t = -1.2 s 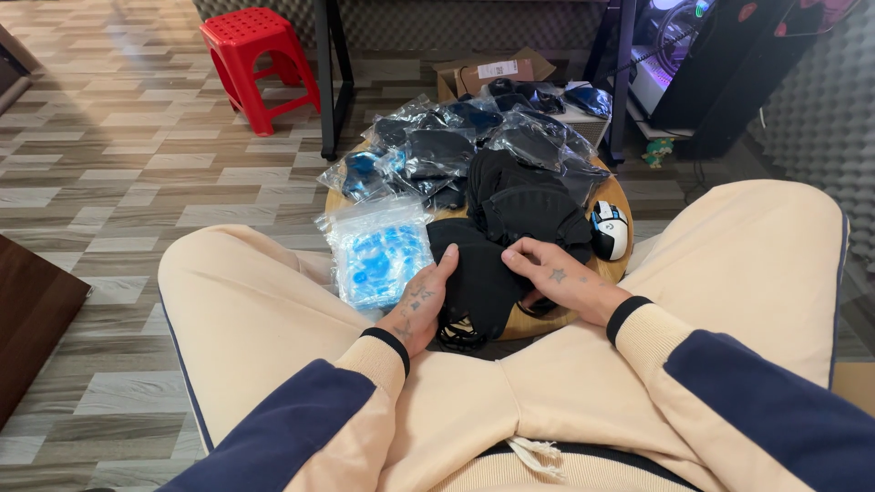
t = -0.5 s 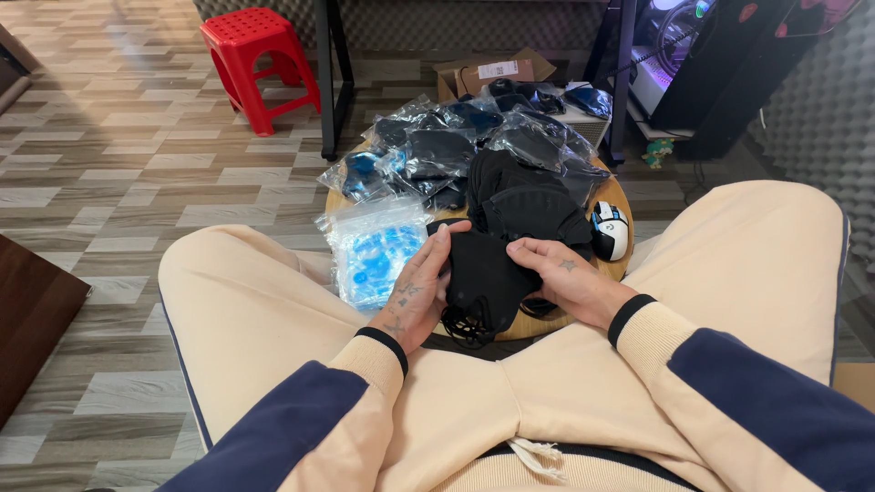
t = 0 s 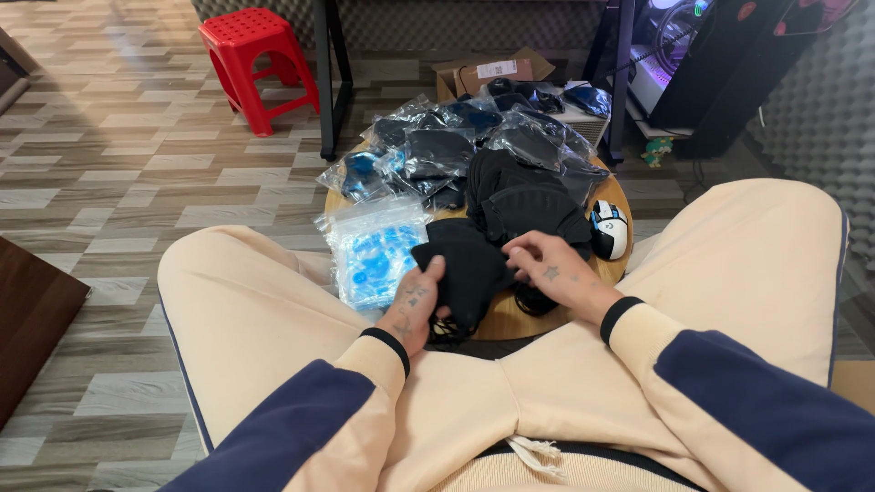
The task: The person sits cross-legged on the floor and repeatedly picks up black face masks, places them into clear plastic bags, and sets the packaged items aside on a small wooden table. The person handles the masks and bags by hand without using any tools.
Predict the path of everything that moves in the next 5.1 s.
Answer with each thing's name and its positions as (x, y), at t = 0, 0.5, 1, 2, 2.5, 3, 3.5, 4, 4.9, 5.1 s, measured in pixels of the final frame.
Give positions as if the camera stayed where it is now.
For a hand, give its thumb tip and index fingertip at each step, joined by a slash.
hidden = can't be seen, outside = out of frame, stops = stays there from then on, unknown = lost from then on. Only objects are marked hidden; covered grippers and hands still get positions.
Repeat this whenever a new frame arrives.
small stack of black face masks: (466, 282) (466, 281) (465, 282) (462, 280) (456, 297) (470, 291) (478, 284) (479, 277) (465, 281) (464, 280)
black face mask: (536, 215) (536, 215) (529, 214) (537, 207) (476, 259) (475, 268) (478, 272) hidden hidden hidden
left hand: (449, 242)/(430, 258) (446, 249)/(432, 259) (448, 250)/(434, 259) (443, 243)/(430, 254) (437, 236)/(424, 248) (446, 220)/(457, 243) (455, 225)/(459, 245) (436, 220)/(460, 214) (448, 248)/(434, 263) (446, 252)/(434, 265)
right hand: (513, 252)/(506, 250) (537, 238)/(538, 215) (537, 247)/(540, 237) (572, 199)/(571, 175) (515, 245)/(506, 238) (509, 254)/(516, 254) (505, 249)/(496, 255) (502, 246)/(491, 256) (535, 231)/(537, 210) (536, 238)/(539, 221)

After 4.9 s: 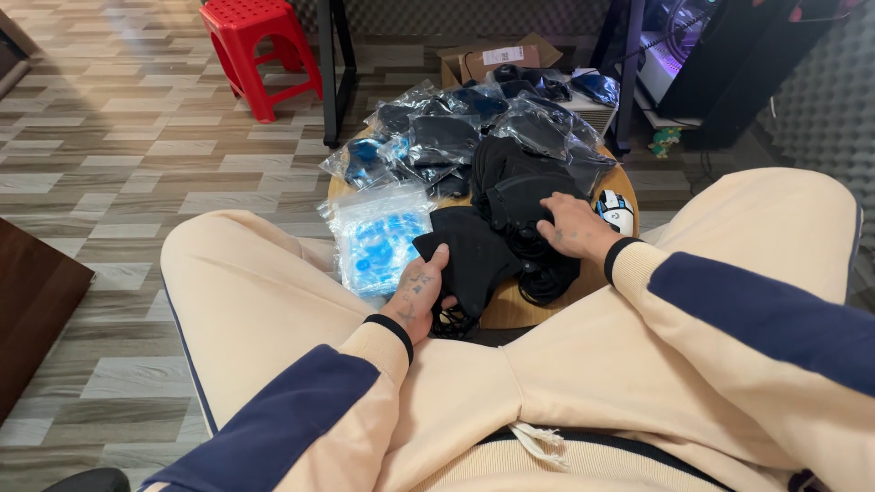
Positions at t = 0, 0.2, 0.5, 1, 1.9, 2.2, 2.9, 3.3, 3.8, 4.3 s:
black face mask: (529, 200) (529, 200) (537, 201) (539, 204) (478, 251) (480, 256) hidden hidden hidden hidden
left hand: (453, 237)/(438, 252) (452, 241)/(438, 254) (456, 238)/(442, 253) (452, 245)/(439, 258) (468, 226)/(458, 237) (444, 200)/(457, 230) (430, 207)/(462, 202) (443, 209)/(476, 212) (451, 234)/(443, 252) (445, 238)/(434, 255)
right hand: (541, 221)/(543, 201) (542, 229)/(545, 212) (546, 236)/(550, 228) (571, 213)/(572, 207) (510, 242)/(517, 240) (510, 242)/(518, 241) (512, 237)/(503, 253) (503, 232)/(495, 248) (531, 222)/(532, 216) (544, 226)/(548, 208)

